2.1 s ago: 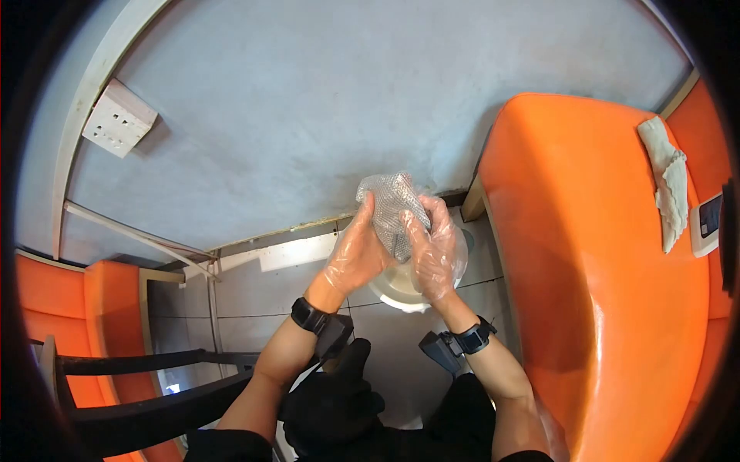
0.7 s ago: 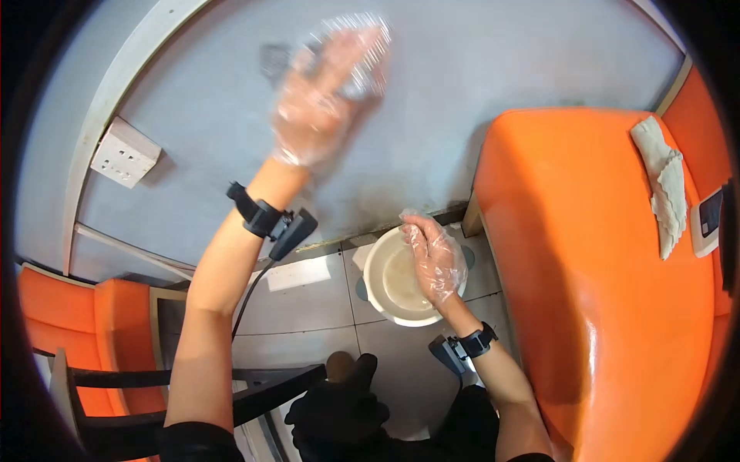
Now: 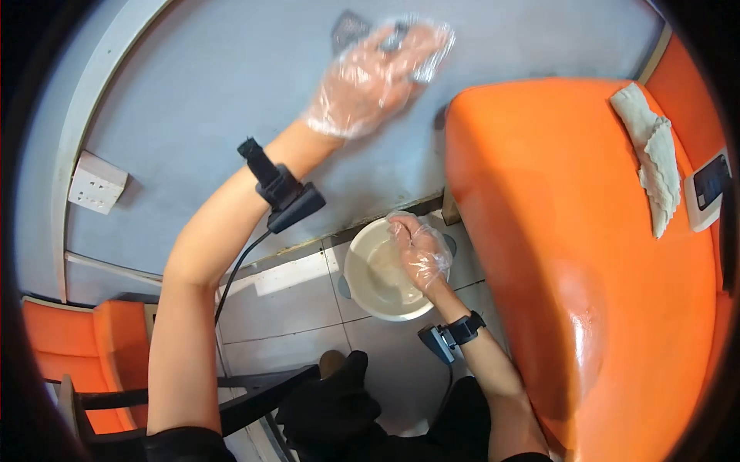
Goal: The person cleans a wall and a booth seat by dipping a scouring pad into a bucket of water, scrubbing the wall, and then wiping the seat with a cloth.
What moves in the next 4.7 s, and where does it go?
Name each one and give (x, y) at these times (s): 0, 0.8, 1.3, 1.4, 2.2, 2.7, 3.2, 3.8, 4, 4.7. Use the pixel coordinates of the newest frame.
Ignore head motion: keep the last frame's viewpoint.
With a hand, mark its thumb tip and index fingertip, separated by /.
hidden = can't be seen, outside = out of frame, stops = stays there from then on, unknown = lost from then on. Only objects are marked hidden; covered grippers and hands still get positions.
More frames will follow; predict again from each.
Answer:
silver mesh scouring pad: (402, 44) (408, 110) (404, 105) (426, 53) (392, 126) (314, 59) (301, 47) (342, 61) (401, 119) (374, 227)
left hand: (398, 79)/(440, 55) (404, 143)/(438, 114) (390, 136)/(419, 111) (416, 101)/(456, 76) (385, 150)/(420, 128) (312, 99)/(339, 59) (319, 84)/(330, 42) (369, 103)/(378, 70) (410, 149)/(424, 118) (367, 234)/(377, 224)
right hand: (396, 225)/(393, 221) (404, 221)/(399, 217) (402, 218)/(394, 213) (399, 220)/(392, 217) (406, 225)/(402, 222) (408, 226)/(403, 226) (406, 230)/(401, 230) (407, 231)/(403, 229) (411, 229)/(407, 230) (409, 251)/(410, 251)

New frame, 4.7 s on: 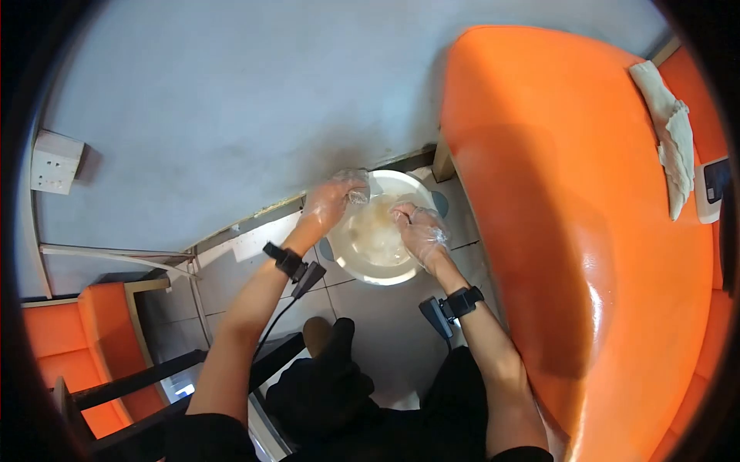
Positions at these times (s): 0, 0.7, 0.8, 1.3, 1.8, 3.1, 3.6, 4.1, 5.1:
silver mesh scouring pad: (358, 187) (384, 223) (377, 219) (370, 237) (375, 250) (377, 154) (379, 159) (387, 152) (375, 215)
left hand: (351, 194)/(362, 184) (381, 226)/(384, 215) (376, 224)/(373, 209) (369, 244)/(366, 230) (378, 246)/(367, 223) (384, 174)/(388, 167) (385, 172)/(390, 164) (395, 164)/(398, 158) (370, 217)/(361, 209)
right hand: (397, 214)/(398, 214) (401, 227)/(404, 219) (393, 222)/(400, 213) (384, 214)/(384, 220) (389, 210)/(386, 223) (402, 227)/(410, 225) (408, 224)/(414, 223) (410, 228)/(416, 226) (375, 210)/(377, 215)

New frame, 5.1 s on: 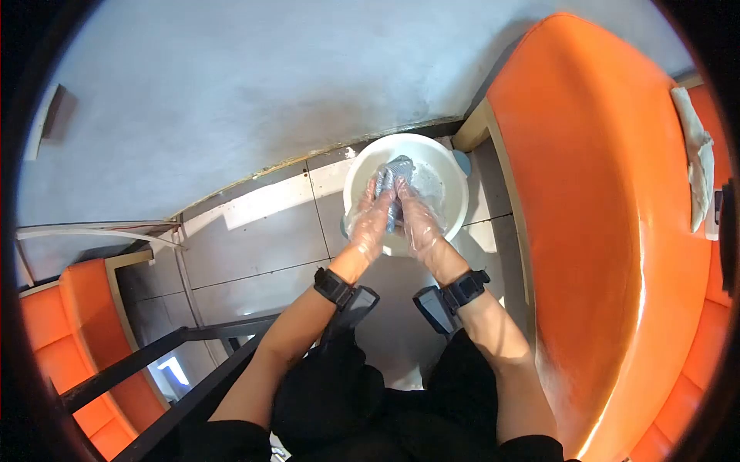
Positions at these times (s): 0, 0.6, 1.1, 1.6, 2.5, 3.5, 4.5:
silver mesh scouring pad: (394, 185) (385, 185) (432, 128) (324, 161) (343, 158) (419, 128) (424, 120)
left hand: (391, 187)/(375, 177) (374, 191)/(389, 191) (328, 189)/(335, 185) (278, 186)/(278, 179) (274, 184)/(272, 177) (325, 180)/(326, 174) (342, 182)/(345, 176)
right hand: (398, 180)/(395, 185) (372, 189)/(390, 162) (416, 125)/(432, 132) (323, 163)/(320, 147) (340, 151)/(334, 149) (415, 114)/(422, 117) (423, 111)/(433, 116)

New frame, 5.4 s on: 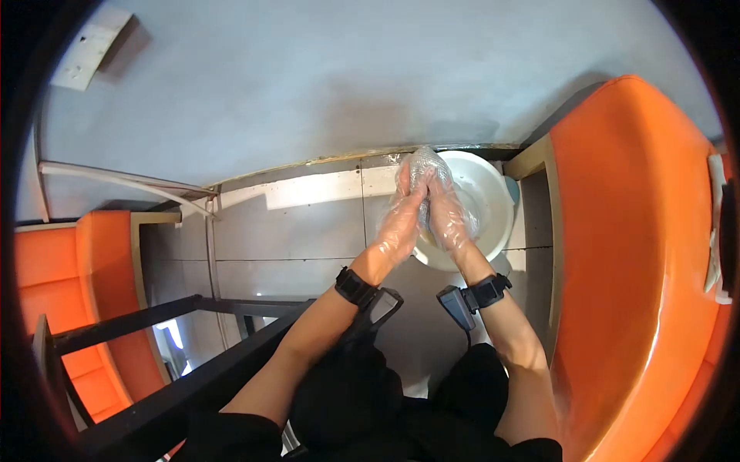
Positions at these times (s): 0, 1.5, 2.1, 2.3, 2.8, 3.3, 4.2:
silver mesh scouring pad: (425, 173) (303, 161) (273, 154) (233, 138) (294, 137) (282, 65) (424, 160)
left hand: (422, 178)/(409, 161) (299, 162)/(286, 153) (264, 143)/(244, 146) (220, 131)/(195, 141) (295, 156)/(292, 133) (266, 100)/(288, 50) (415, 145)/(414, 148)
right hand: (431, 170)/(431, 166) (442, 171)/(426, 178) (434, 167)/(420, 174) (443, 171)/(430, 177) (444, 160)/(429, 165) (436, 161)/(424, 166) (466, 171)/(455, 174)

